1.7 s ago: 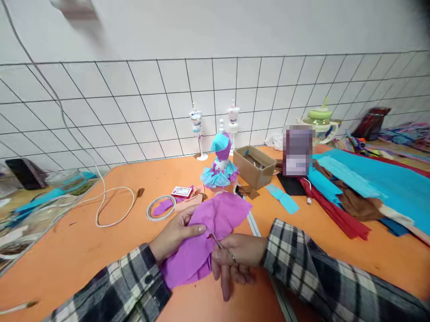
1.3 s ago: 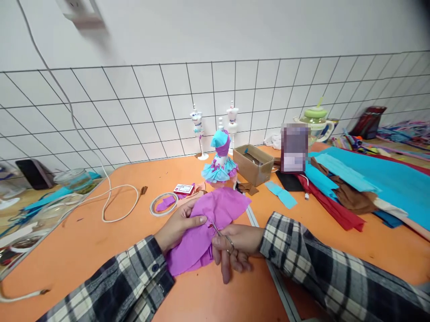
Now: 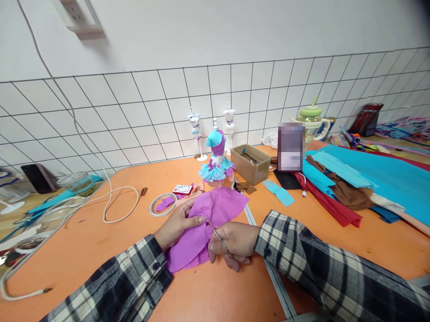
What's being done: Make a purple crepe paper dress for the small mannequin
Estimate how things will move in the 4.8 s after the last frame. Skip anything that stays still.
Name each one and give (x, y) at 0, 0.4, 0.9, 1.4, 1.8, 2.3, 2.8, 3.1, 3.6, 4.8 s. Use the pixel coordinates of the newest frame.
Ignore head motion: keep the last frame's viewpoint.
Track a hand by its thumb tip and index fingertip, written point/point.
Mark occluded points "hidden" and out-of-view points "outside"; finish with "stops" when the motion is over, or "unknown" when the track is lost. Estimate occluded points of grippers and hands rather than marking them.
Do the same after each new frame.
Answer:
small metal scissors: (218, 237) (220, 234) (220, 239) (218, 236) (221, 234) (220, 237) (226, 230) (225, 228) (223, 234) (223, 237)
left hand: (208, 218)/(210, 198) (208, 219)/(212, 199) (210, 223)/(212, 200) (208, 222)/(213, 202) (212, 221)/(215, 202) (210, 223)/(213, 205) (202, 211)/(206, 199) (207, 217)/(211, 200) (207, 218)/(213, 200) (213, 227)/(216, 206)
right hand: (200, 248)/(212, 263) (200, 232)/(212, 262) (199, 246)/(211, 265) (204, 238)/(207, 264) (209, 235)/(215, 252) (211, 255)/(218, 258) (222, 229)/(220, 252) (224, 226)/(223, 252) (215, 240)/(220, 258) (203, 251)/(217, 257)

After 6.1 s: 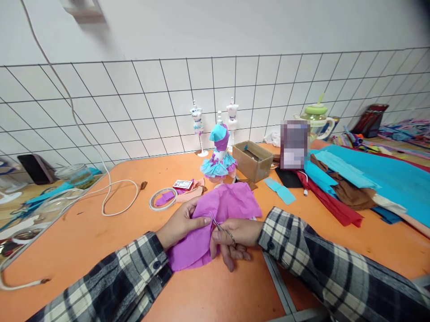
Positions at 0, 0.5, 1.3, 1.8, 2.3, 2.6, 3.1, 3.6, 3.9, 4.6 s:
left hand: (213, 221)/(217, 202) (211, 205)/(209, 211) (213, 212)/(212, 200) (212, 215)/(211, 195) (212, 215)/(211, 194) (213, 216)/(211, 193) (213, 217)/(212, 193) stops
right hand: (206, 235)/(214, 256) (205, 236)/(216, 259) (204, 236)/(214, 260) (204, 232)/(213, 257) (205, 231)/(213, 257) (205, 232)/(213, 257) (206, 237)/(213, 259) (207, 244)/(211, 263) (204, 246)/(211, 261) (209, 240)/(212, 260)

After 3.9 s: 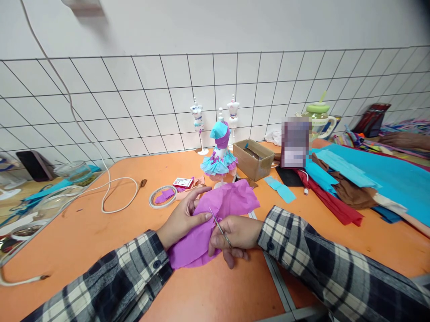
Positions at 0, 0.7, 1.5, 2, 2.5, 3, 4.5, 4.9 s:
left hand: (214, 214)/(213, 189) (214, 217)/(213, 190) (212, 213)/(210, 189) (213, 216)/(212, 190) (212, 214)/(212, 191) (207, 206)/(200, 207) (210, 213)/(211, 214) (212, 217)/(210, 219)

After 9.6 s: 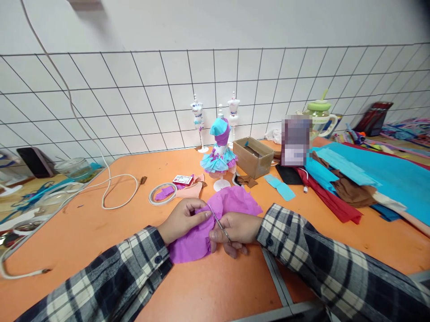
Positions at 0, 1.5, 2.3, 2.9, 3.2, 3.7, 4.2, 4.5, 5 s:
purple crepe paper sheet: (198, 233) (196, 232) (196, 234) (197, 235) (197, 235) (196, 242) stops
left hand: (213, 213)/(207, 220) (213, 208)/(207, 215) (213, 210)/(204, 218) (213, 213)/(204, 219) (213, 213)/(204, 220) (213, 222)/(215, 207) (212, 222)/(213, 215) (213, 220)/(207, 224) (211, 217)/(217, 202)
right hand: (203, 238)/(213, 252) (202, 240)/(212, 250) (205, 247)/(216, 246) (206, 247)/(215, 251) (206, 243)/(214, 253) (215, 249)/(215, 263) (219, 254)/(210, 264) (219, 249)/(215, 266) (216, 252)/(211, 252)

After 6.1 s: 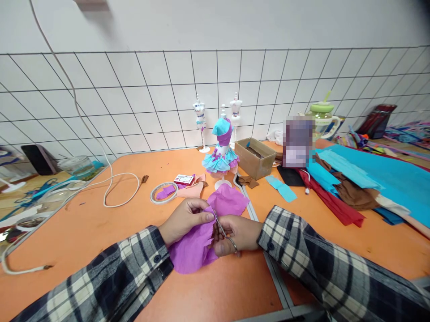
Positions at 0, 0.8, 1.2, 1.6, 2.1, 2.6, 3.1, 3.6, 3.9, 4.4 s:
small metal scissors: (224, 233) (223, 234) (222, 234) (222, 229) (221, 225) (231, 218) (229, 207) (226, 218) (227, 218) (232, 214)
purple crepe paper sheet: (197, 242) (196, 247) (196, 247) (197, 246) (197, 245) (188, 249) (152, 243) (149, 159) (145, 157) (145, 157)
purple crepe paper rectangle: hidden hidden hidden hidden hidden (215, 208) (220, 213) (212, 219) (205, 215) (210, 213)
left hand: (217, 217)/(210, 217) (219, 225)/(211, 227) (220, 225)/(210, 227) (221, 225)/(210, 226) (221, 222)/(211, 225) (210, 231)/(210, 230) (162, 232)/(167, 222) (162, 167)/(156, 162) (163, 183)/(164, 175) (186, 230)/(196, 208)
right hand: (214, 266)/(206, 247) (212, 257)/(217, 255) (210, 258)/(217, 261) (214, 239)/(217, 267) (209, 239)/(212, 259) (212, 230)/(216, 218) (223, 216)/(225, 209) (217, 230)/(218, 217) (213, 230)/(211, 216) (233, 229)/(224, 213)

